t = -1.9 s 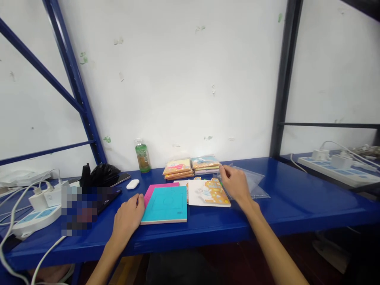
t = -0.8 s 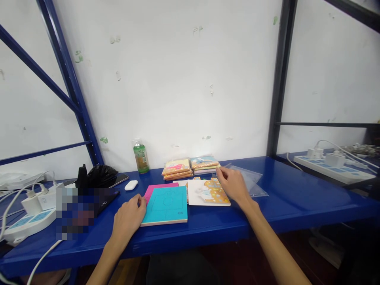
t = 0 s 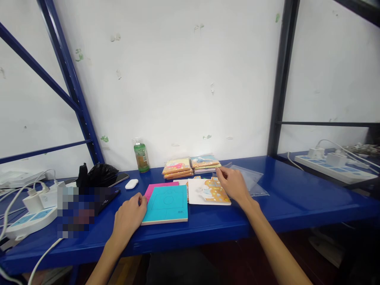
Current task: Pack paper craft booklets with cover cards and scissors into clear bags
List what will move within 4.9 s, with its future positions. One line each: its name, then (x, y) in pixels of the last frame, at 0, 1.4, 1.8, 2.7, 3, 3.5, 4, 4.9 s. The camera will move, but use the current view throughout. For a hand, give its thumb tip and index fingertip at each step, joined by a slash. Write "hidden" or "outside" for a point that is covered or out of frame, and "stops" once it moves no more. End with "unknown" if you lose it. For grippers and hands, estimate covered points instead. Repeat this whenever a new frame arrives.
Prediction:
teal-topped stack of craft paper: (167, 203) (167, 203) (167, 203) (167, 203) (167, 203) (167, 203) (167, 203) (171, 197)
left hand: (145, 196)/(144, 207) (144, 197)/(144, 207) (145, 197)/(144, 207) (145, 196)/(144, 207) (145, 196)/(145, 207) (147, 201)/(139, 222) (154, 209)/(141, 223) (162, 190)/(149, 199)

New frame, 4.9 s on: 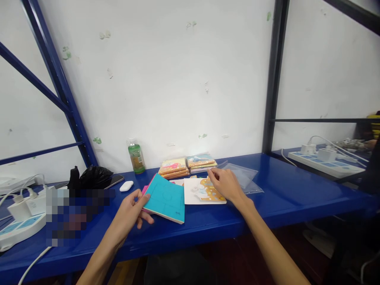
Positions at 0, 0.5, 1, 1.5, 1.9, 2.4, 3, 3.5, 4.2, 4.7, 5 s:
teal-topped stack of craft paper: (165, 199) (169, 182) (175, 183) (175, 197) stops
left hand: (155, 191)/(142, 201) (149, 185)/(140, 196) (162, 201)/(153, 210) (161, 209)/(157, 212) (165, 192)/(162, 184) (169, 195)/(164, 184) stops
right hand: (209, 170)/(212, 182) (192, 172)/(187, 184) (191, 182)/(190, 179) (191, 196)/(197, 193) (190, 198)/(194, 194) (188, 201)/(189, 197) (188, 202)/(189, 199) (186, 202)/(187, 194) (185, 201)/(187, 187) (185, 201)/(186, 184) (185, 201)/(187, 183)

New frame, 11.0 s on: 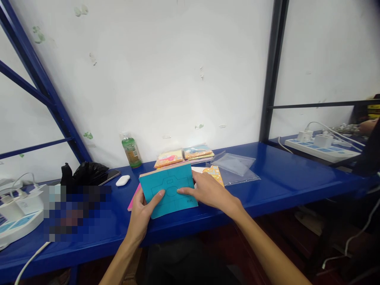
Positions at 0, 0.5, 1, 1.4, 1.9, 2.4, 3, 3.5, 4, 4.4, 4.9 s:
teal-topped stack of craft paper: (169, 192) (169, 192) (168, 191) (168, 193) (160, 186) stops
right hand: (178, 190)/(181, 180) (184, 196)/(185, 185) (197, 183)/(192, 180) (195, 188)/(191, 190) (191, 194)/(181, 195) (190, 193)/(192, 198) (191, 194)/(190, 198) (190, 193)/(189, 197) (189, 195)/(186, 195) stops

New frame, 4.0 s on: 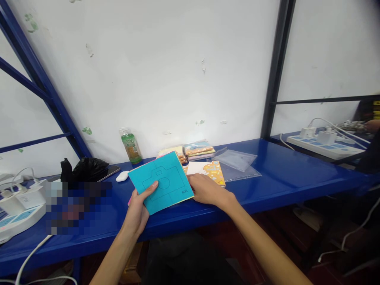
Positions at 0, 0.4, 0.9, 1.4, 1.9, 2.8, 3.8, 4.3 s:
teal-topped stack of craft paper: (161, 183) (161, 183) (161, 182) (161, 182) (162, 183) (159, 181) (150, 178) (151, 179)
left hand: (159, 182)/(155, 174) (159, 182)/(155, 174) (159, 181)/(156, 174) (159, 182)/(156, 174) (158, 182)/(157, 174) (156, 182)/(155, 174) (148, 180)/(149, 170) (148, 180)/(149, 170)
right hand: (189, 191)/(186, 191) (189, 191)/(186, 191) (189, 190)/(185, 191) (186, 189)/(184, 190) (186, 189)/(184, 190) (185, 190)/(182, 191) (165, 196)/(165, 191) (164, 197)/(164, 191)

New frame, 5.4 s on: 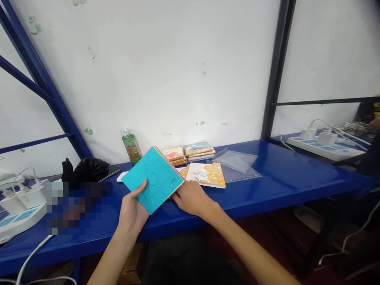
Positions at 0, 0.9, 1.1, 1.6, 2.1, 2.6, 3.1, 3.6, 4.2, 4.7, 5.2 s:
teal-topped stack of craft paper: (153, 180) (155, 180) (156, 181) (156, 180) (155, 180) (154, 180) (132, 175) (124, 175) (132, 175) (151, 179) (156, 181)
white and orange illustrated cover card: (206, 175) (206, 175) (206, 175) (206, 175) (206, 172) (210, 174) (205, 172) (205, 173) (211, 167) (208, 161) (204, 167)
left hand: (150, 180)/(150, 170) (151, 181)/(152, 171) (152, 182)/(154, 171) (152, 182)/(154, 172) (151, 182)/(151, 171) (150, 182)/(149, 170) (129, 178)/(130, 166) (121, 177)/(123, 166) (129, 177)/(133, 167) (145, 180)/(149, 170) (150, 180)/(153, 169)
right hand: (171, 190)/(169, 188) (171, 191)/(167, 186) (173, 191)/(168, 187) (174, 191)/(168, 187) (173, 190)/(166, 184) (173, 188)/(168, 181) (192, 169)/(190, 161) (198, 184)/(197, 166) (213, 152)/(207, 153) (234, 137)/(222, 126) (254, 142)/(232, 125)

